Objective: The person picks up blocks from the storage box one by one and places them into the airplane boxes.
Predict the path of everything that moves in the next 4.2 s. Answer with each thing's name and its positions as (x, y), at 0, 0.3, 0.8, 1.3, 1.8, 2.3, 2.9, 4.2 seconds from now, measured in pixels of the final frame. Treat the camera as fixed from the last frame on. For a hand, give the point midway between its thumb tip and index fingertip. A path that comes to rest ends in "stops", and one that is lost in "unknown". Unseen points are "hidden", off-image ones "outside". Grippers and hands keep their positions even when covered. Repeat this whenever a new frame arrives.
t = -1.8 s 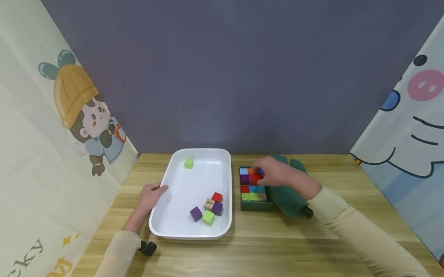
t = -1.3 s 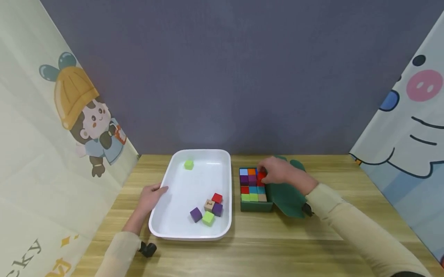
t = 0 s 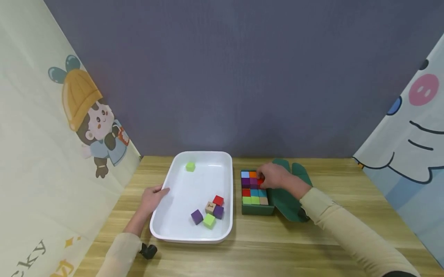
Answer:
purple block: (197, 217) (197, 217) (197, 217) (198, 221) (195, 220) (213, 199) (247, 187) (245, 187)
right hand: (262, 186) (247, 189) (205, 220) (200, 224) (195, 221) (215, 203) (248, 192) (247, 191)

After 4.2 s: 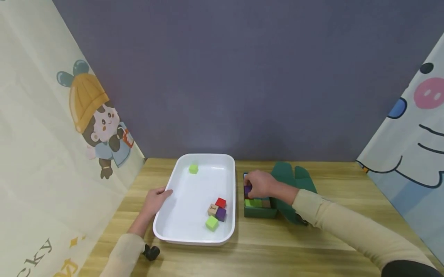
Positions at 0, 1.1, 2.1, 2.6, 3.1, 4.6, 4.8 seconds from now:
wooden block marked 1: (213, 209) (213, 209) hidden hidden hidden (253, 188) (255, 188)

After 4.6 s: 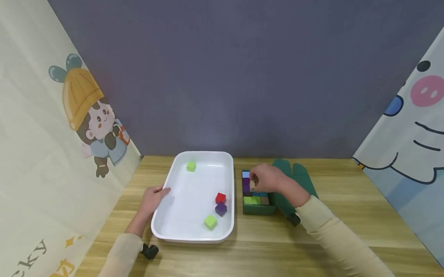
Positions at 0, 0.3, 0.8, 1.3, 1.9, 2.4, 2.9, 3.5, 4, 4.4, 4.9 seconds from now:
red block: (221, 199) (221, 199) (221, 199) (221, 199) (221, 199) (221, 199) (219, 200) (218, 200) (217, 197) (229, 184) (258, 180)
right hand: (255, 187) (258, 187) (259, 189) (259, 192) (260, 189) (225, 195) (223, 204) (221, 204) (220, 201) (230, 190) (258, 185)

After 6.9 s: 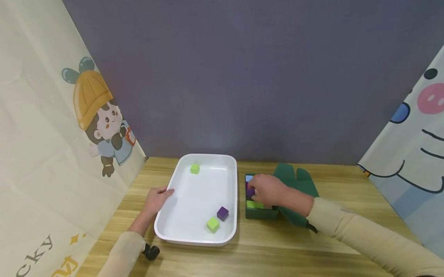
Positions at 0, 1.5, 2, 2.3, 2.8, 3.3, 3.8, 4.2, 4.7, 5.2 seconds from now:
light green block: (213, 224) (210, 227) (235, 194) (246, 194) (250, 200) (250, 199) (250, 199) (250, 200) (249, 202) hidden
right hand: (256, 197) (213, 229) (235, 200) (245, 199) (251, 201) (251, 202) (251, 201) (250, 204) (250, 205) (239, 205)

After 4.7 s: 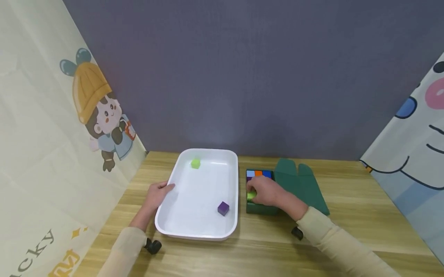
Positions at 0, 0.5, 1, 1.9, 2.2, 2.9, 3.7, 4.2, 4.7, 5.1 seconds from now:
purple block: (223, 209) (223, 209) (222, 210) (220, 211) (233, 196) (262, 195) stops
right hand: (253, 199) (242, 199) (224, 214) (226, 211) (237, 198) (266, 198) (263, 199) (260, 199) (259, 199) (251, 191)

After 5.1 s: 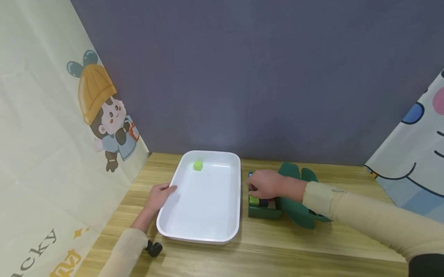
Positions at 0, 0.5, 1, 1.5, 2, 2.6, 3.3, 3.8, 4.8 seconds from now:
light green block: (198, 165) (198, 165) (195, 166) (195, 166) (198, 162) (237, 174) (273, 193) (275, 200) hidden
right hand: (253, 194) (208, 169) (195, 166) (196, 165) (199, 162) (236, 176) (275, 198) (277, 203) unknown

